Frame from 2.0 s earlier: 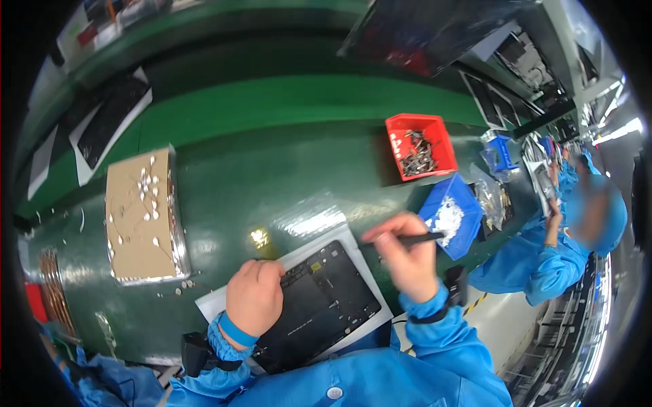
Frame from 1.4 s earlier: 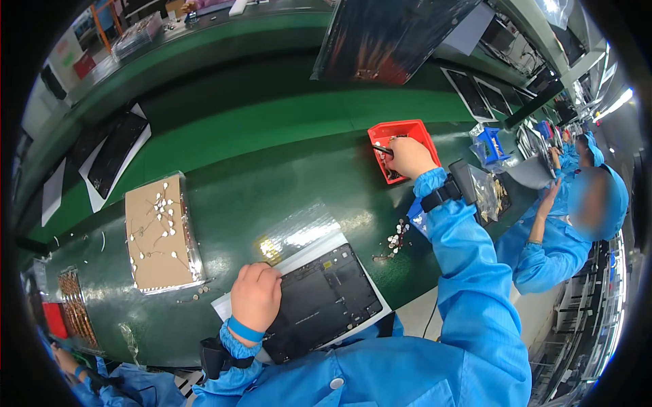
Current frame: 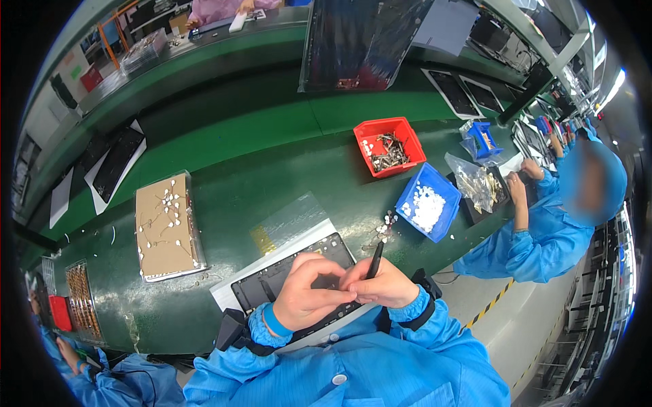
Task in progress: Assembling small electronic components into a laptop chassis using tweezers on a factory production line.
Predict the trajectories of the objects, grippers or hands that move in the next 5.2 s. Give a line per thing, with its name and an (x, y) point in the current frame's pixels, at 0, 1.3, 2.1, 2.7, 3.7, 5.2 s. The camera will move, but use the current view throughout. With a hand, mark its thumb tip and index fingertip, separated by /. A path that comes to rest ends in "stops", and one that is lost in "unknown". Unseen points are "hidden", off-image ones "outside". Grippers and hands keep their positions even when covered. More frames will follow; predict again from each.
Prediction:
black tweezers: (375, 261) (348, 228) outside outside outside (482, 247)
black chassis with white sheet: (293, 285) (314, 288) (217, 110) (217, 118) (183, 119) (183, 119)
left hand: (343, 296)/(350, 293) (281, 270)/(272, 268) (186, 131)/(195, 127) (205, 135)/(204, 135) (209, 150)/(194, 124) (385, 252)/(387, 231)
right hand: (352, 292)/(346, 289) (339, 236)/(346, 233) outside outside outside (444, 266)/(447, 257)

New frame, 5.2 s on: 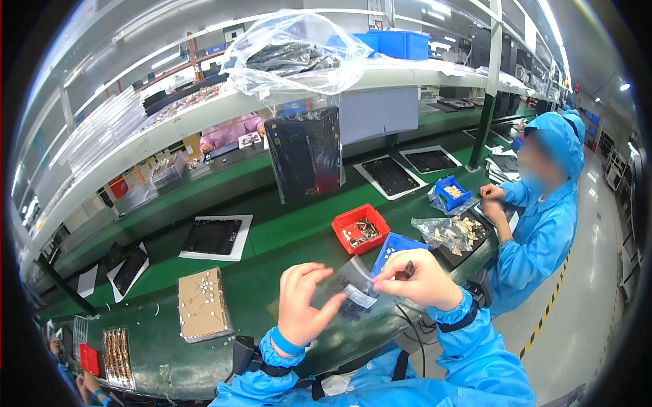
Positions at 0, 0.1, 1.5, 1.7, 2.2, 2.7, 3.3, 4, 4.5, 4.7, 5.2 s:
black tweezers: (407, 271) (399, 281) (408, 256) (398, 260) (391, 257) (384, 259) (381, 258) (369, 260) stops
small clear zip bag: (354, 290) (368, 286) (380, 272) (374, 279) (366, 275) (366, 276) (358, 275) (356, 276) stops
left hand: (334, 289)/(328, 274) (355, 304)/(353, 299) (371, 267)/(372, 269) (371, 269)/(370, 271) (360, 266)/(365, 269) (360, 268)/(361, 270) (351, 269)/(354, 269) (348, 272)/(349, 273) (343, 273)/(345, 275) (343, 276)/(346, 278) (344, 275)/(344, 272)
right hand: (378, 291)/(379, 285) (372, 302)/(382, 300) (385, 263)/(386, 264) (374, 276)/(376, 275) (366, 271)/(367, 271) (363, 272)/(363, 273) (359, 267)/(359, 268) (350, 278)/(357, 275) (349, 277)/(351, 277) (352, 277)/(351, 278) (352, 272)/(351, 272)

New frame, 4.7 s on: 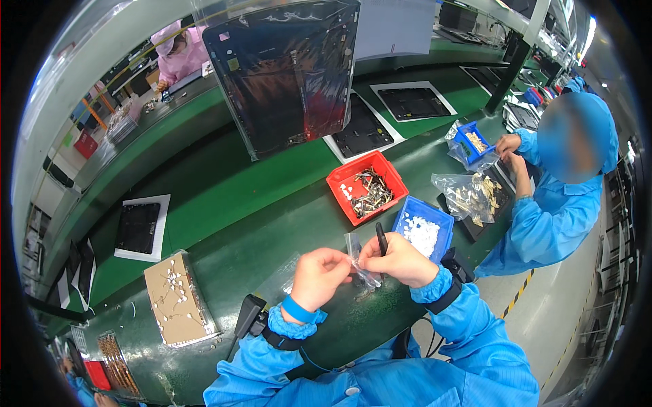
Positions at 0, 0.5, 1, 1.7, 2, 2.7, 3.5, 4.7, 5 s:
black tweezers: (382, 241) (386, 236) (382, 236) (420, 232) (407, 220) (398, 133) (396, 113) (354, 368) (355, 368)
small clear zip bag: (361, 266) (363, 265) (361, 271) (364, 248) (371, 204) (384, 171) (384, 159) outside hidden
left hand: (349, 261)/(351, 261) (350, 260)/(350, 254) (354, 267)/(352, 261) (328, 236)/(332, 240) (346, 178)/(351, 177) (330, 192)/(334, 185) (340, 209)/(340, 201) outside (262, 372)/(262, 369)
right hand: (362, 265)/(360, 265) (362, 259)/(359, 256) (358, 260)/(359, 259) (396, 237)/(398, 235) (392, 224)/(381, 226) (387, 149)/(396, 149) (388, 126)/(397, 126) (342, 376)/(334, 373) (339, 374)/(333, 370)

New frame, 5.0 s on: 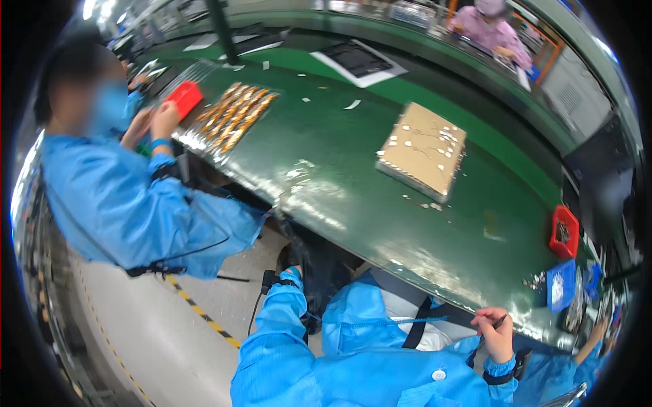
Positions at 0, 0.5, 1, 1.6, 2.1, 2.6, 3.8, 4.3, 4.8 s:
black tweezers: (498, 323) (528, 306) (507, 294) (534, 307) (536, 297) (541, 295) (554, 299) (549, 301) (541, 286)
small coin motor with wire: hidden hidden hidden (536, 284) (535, 284) (541, 282) (543, 285) (548, 277) (541, 271)
left hand: (311, 264)/(312, 262) (227, 249)/(229, 248) (452, 262)/(460, 259) (530, 283)/(530, 284) (533, 280)/(531, 282) (538, 280)/(537, 280) (544, 271)/(546, 270) (544, 274)/(547, 271) (533, 191)/(536, 187)
right hand: (479, 320)/(478, 313) (523, 302)/(526, 296) (510, 300)/(514, 293) (534, 291)/(542, 289) (538, 288)/(544, 285) (539, 287)/(545, 288) (547, 288)/(543, 288) (544, 282)/(550, 279) (539, 273)/(543, 273)

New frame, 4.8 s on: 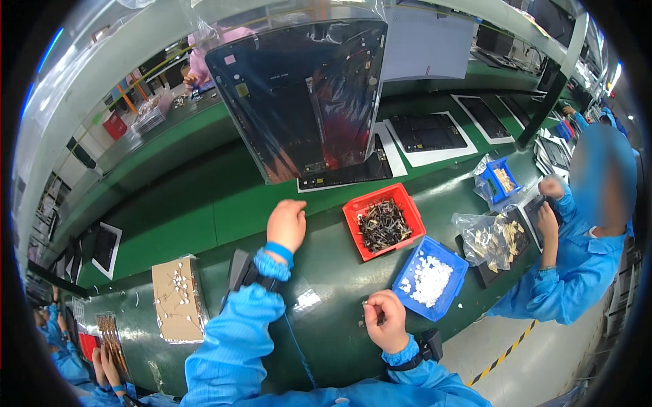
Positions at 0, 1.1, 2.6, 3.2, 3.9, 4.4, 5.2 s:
black tweezers: (380, 316) hidden (340, 369) (334, 370) (379, 206) (368, 278) (346, 321)
black chassis with white sheet: (346, 169) (278, 187) (303, 358) stops
small flex cable component: hidden hidden hidden hidden hidden (335, 292) (310, 319)
left hand: (301, 214)/(303, 204) (232, 193)/(228, 197) (315, 310)/(314, 302) (313, 315)/(315, 309) (314, 322)/(316, 316) (311, 324)/(311, 310) (304, 329)/(301, 323)
right hand: (365, 306)/(370, 304) (364, 299)/(367, 299) (342, 372)/(339, 367) (339, 376)/(340, 368) (382, 215)/(387, 208) (344, 290)/(344, 288) (313, 325)/(314, 315)

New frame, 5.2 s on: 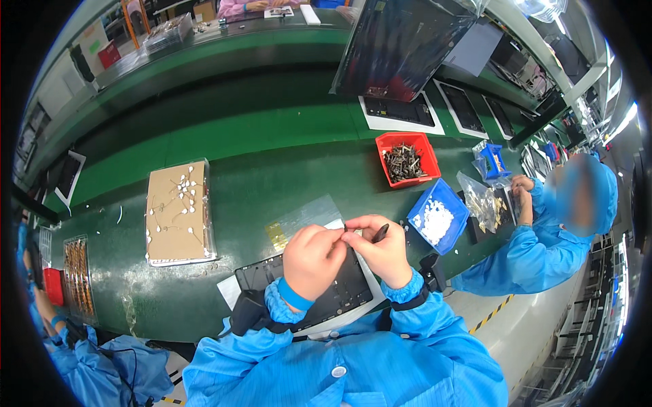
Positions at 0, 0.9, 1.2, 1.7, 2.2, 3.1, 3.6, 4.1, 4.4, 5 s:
black tweezers: (380, 234) (358, 227) (359, 227) (360, 227) (363, 224) (316, 226) (315, 225) (316, 224) (316, 223) (350, 249)
left hand: (338, 240)/(338, 231) (302, 253)/(302, 244) (309, 255)/(316, 241) (334, 254)/(340, 240) (282, 258)/(289, 240) (284, 263)/(288, 242) unknown
right hand: (346, 237)/(348, 226) (348, 234)/(354, 228) (348, 234)/(357, 227) (352, 233)/(357, 229) (342, 218)/(342, 227) (298, 230)/(301, 224) (297, 229)/(301, 223) (297, 228)/(303, 223) (297, 227)/(302, 222) (333, 251)/(342, 247)

